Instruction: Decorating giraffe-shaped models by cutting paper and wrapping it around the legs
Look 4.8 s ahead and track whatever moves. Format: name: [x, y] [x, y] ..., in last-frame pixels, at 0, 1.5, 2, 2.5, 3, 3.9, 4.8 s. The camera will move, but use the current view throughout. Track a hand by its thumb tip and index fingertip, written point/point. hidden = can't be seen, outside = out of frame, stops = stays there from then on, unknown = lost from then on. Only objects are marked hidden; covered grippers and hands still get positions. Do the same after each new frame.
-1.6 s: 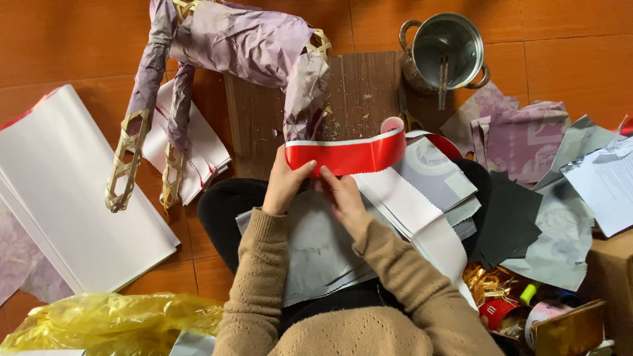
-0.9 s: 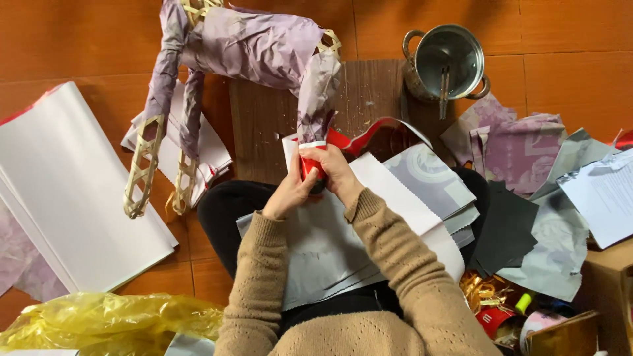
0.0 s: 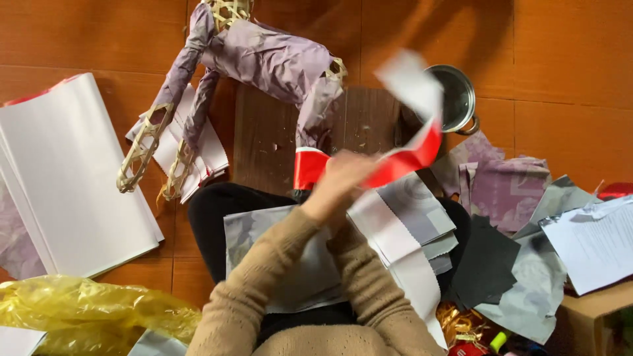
red paper strip with white back: [391, 166] [245, 97] [350, 152] [361, 152] [304, 152] [347, 141] [340, 140]
left hand: [359, 182]/[374, 162] [293, 107]/[293, 89] [322, 158]/[299, 132] [320, 158]/[291, 127] [319, 156]/[292, 130] [319, 137]/[317, 132] [326, 153]/[314, 146]
right hand: [328, 163]/[330, 164] [296, 157]/[321, 134] [327, 152]/[328, 154] [425, 173]/[439, 171] [302, 125]/[289, 135] [328, 134]/[334, 139] [316, 99]/[331, 113]

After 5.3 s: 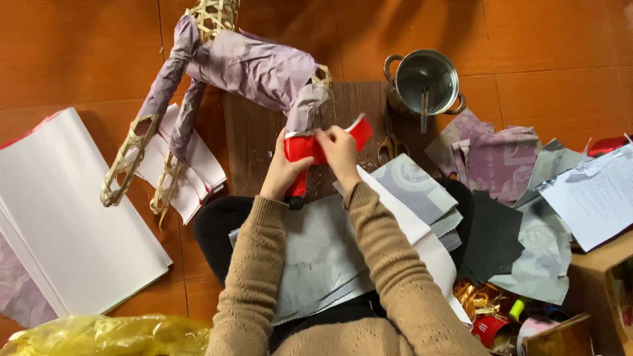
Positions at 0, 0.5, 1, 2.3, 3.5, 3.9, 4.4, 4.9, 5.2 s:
red paper strip with white back: [316, 146] [307, 148] [310, 149] [303, 154] [306, 132] [311, 132] [304, 130] [302, 134] [303, 136]
thin glue stick: [423, 110] [423, 110] [423, 110] [423, 110] [427, 90] [438, 92] [388, 104] [317, 143] [331, 134]
left hand: [318, 159]/[289, 128] [319, 157]/[292, 128] [320, 161]/[290, 129] [324, 168]/[297, 135] [299, 122]/[289, 98] [307, 124]/[308, 103] [289, 119]/[295, 100] [304, 143]/[293, 104] [305, 140]/[292, 105]
right hand: [312, 137]/[325, 145] [313, 107]/[341, 102] [324, 124]/[342, 111] [300, 136]/[302, 155] [394, 116]/[401, 110] [440, 115]/[437, 114] [401, 144]/[400, 135] [355, 163]/[343, 154] [364, 146]/[354, 137]

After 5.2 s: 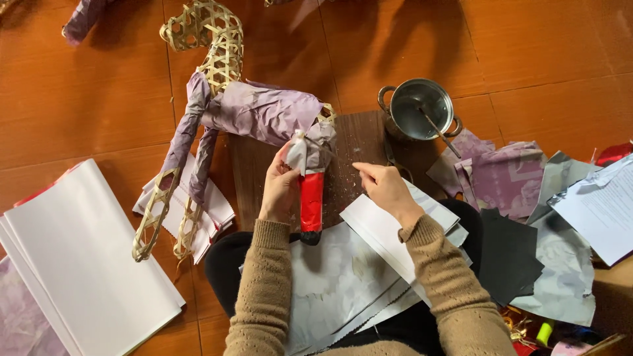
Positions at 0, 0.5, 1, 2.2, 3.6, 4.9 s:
bamboo giraffe model covered in purple paper: [262, 113] [262, 113] [260, 110] [254, 114] [272, 90] [269, 122]
red paper strip with white back: [305, 168] [310, 159] [313, 152] [300, 155] [380, 145] [451, 142]
thin glue stick: [331, 163] [404, 129] [435, 134] stops
stack of grey patterned paper sheets: [341, 277] [341, 277] [341, 277] [341, 277] [341, 277] [355, 299]
left hand: [307, 172]/[292, 140] [300, 168]/[293, 137] [273, 152]/[293, 137] [317, 183]/[297, 162] [162, 208]/[161, 200] [253, 334]/[225, 315]
right hand: [364, 173]/[353, 166] [426, 163]/[420, 152] [311, 157]/[325, 152] [310, 144]/[301, 133] [326, 188]/[324, 166] [476, 285]/[485, 268]

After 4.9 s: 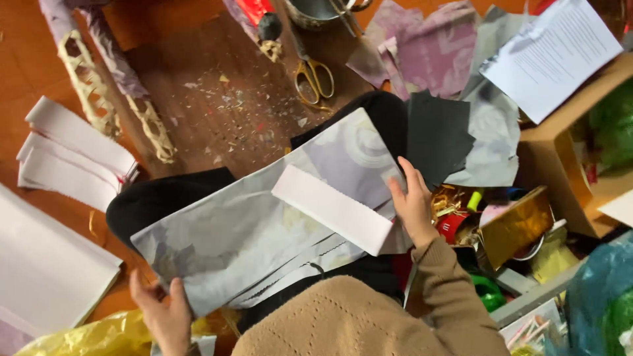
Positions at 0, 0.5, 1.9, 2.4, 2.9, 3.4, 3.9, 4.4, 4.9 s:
bamboo giraffe model covered in purple paper: [99, 40] [99, 40] outside [116, 49] outside outside outside outside outside
red paper strip with white back: [249, 6] [249, 6] outside [259, 6] outside outside outside outside outside
black paper sheet: [438, 136] [438, 136] [441, 129] [436, 128] [442, 129] [433, 131] [205, 147] [159, 150] [127, 154]
left hand: [173, 281]/[135, 272] [74, 214]/[44, 193] [119, 137]/[120, 109] [114, 125]/[120, 121] [140, 126]/[129, 121] [170, 132]/[171, 131] [170, 141]/[164, 115] [122, 156]/[121, 145] [117, 160]/[135, 153]
right hand: [392, 180]/[401, 160] [412, 159]/[413, 152] [420, 148]/[432, 153] [426, 144]/[430, 146] [441, 139]/[444, 149] [440, 122]/[444, 123] [223, 98]/[226, 101] [189, 143]/[186, 121] [162, 167]/[131, 126]

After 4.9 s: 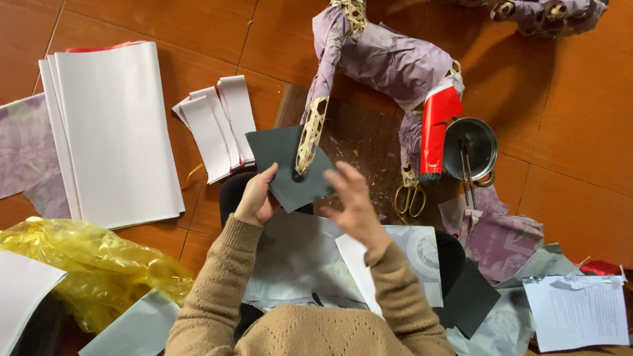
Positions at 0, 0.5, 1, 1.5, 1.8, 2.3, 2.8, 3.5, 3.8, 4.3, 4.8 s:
black paper sheet: [289, 168] [284, 151] [297, 154] [311, 167] [314, 173] [318, 177] [319, 181] [316, 174] [313, 173] [306, 177] [304, 179]
left hand: [276, 165]/[286, 166] [278, 158]/[292, 163] [314, 163]/[295, 149] [319, 155]/[293, 139] [324, 151]/[295, 132] [339, 155]/[313, 129] [333, 159]/[314, 136] [334, 165]/[317, 143] [333, 168]/[316, 141] [328, 154]/[317, 144] [324, 149]/[305, 137]
right hand: [319, 205]/[328, 173] [310, 174]/[316, 176] [314, 141]/[316, 146] [319, 149]/[325, 150] [316, 150]/[322, 151] [325, 149]/[320, 149] [315, 195]/[315, 198] [323, 177]/[330, 159] [322, 167]/[332, 152] [313, 151]/[329, 133] [329, 160]/[331, 150]

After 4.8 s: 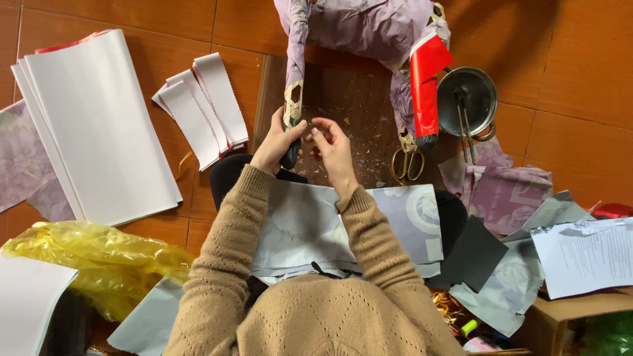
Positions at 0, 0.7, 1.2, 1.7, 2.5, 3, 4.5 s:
bamboo giraffe model covered in purple paper: [361, 24] [376, 34] [380, 41] [363, 37] [376, 21] [377, 22] [379, 27]
red paper strip with white back: [428, 63] [444, 78] [450, 92] [441, 79] [441, 69] [440, 70] [428, 77]
red paper strip with white back: [344, 216] [344, 216] [365, 239] [440, 222] [467, 191] [484, 171] [484, 171]
left hand: [306, 120]/[288, 109] [305, 139]/[299, 125] [313, 122]/[311, 122] [309, 126]/[299, 123] [306, 137]/[297, 131] stops
right hand: [313, 130]/[313, 119] [477, 207]/[476, 207] [374, 234]/[379, 215] [459, 222]/[454, 209] [424, 97]/[424, 95] [465, 63]/[447, 75] [443, 78]/[444, 69]

